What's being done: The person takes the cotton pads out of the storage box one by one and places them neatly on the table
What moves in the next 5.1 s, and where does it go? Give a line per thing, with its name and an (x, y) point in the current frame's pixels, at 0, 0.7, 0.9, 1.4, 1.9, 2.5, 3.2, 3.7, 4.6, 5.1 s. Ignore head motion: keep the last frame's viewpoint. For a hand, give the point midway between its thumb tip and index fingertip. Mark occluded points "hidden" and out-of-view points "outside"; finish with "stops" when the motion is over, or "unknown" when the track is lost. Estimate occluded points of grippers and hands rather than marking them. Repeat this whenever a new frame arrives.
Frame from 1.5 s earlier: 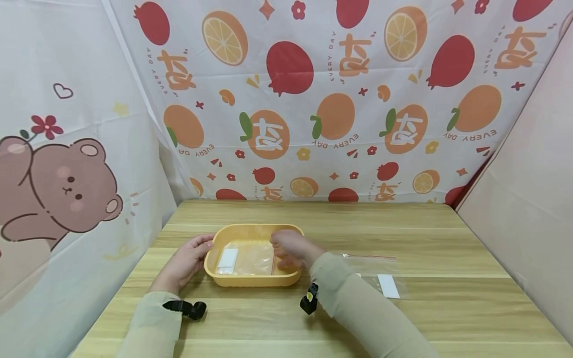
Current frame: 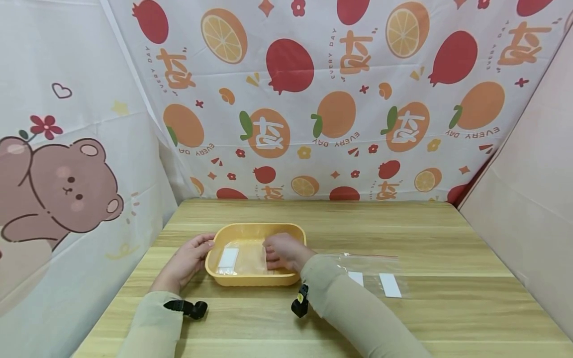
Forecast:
cotton pad in clear zip bag: (245, 259) (246, 257) (247, 257) (261, 253) (291, 243) (331, 223) (408, 271) (437, 294) (432, 291) (429, 288)
right hand: (247, 246) (237, 252) (238, 249) (249, 238) (270, 224) (320, 209) (389, 258) (416, 278) (401, 266) (396, 259)

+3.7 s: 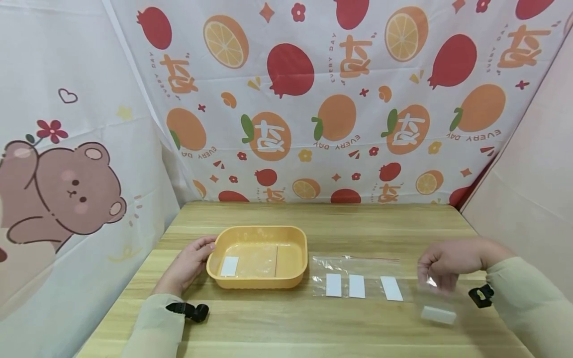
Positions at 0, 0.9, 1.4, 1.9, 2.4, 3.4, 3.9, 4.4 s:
cotton pad in clear zip bag: (438, 296) (434, 293) (431, 290) stops
right hand: (417, 281) (402, 269) (397, 261) (394, 259) (381, 248) (306, 230) (266, 240) (256, 260)

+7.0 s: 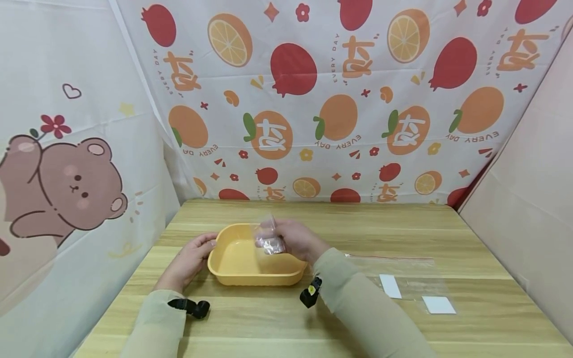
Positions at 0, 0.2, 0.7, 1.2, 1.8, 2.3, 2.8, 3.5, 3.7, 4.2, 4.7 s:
cotton pad in clear zip bag: (267, 244) (272, 239) (297, 223) (355, 248) (425, 284) (463, 304) (485, 317) (474, 295) (471, 292) (466, 288) (465, 288)
right hand: (249, 229) (255, 224) (286, 210) (344, 228) (403, 260) (442, 281) (465, 293) (441, 268) (438, 266) (437, 262) (434, 263)

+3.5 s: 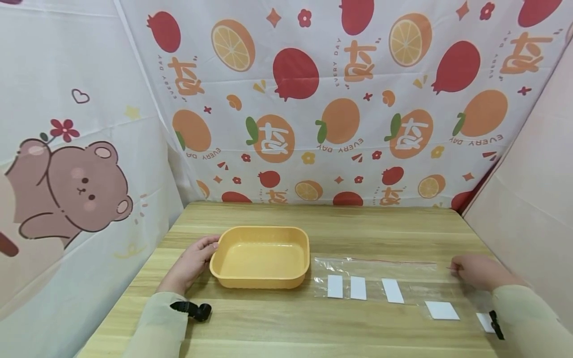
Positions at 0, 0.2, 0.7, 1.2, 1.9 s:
cotton pad in clear zip bag: (478, 300) (475, 297) stops

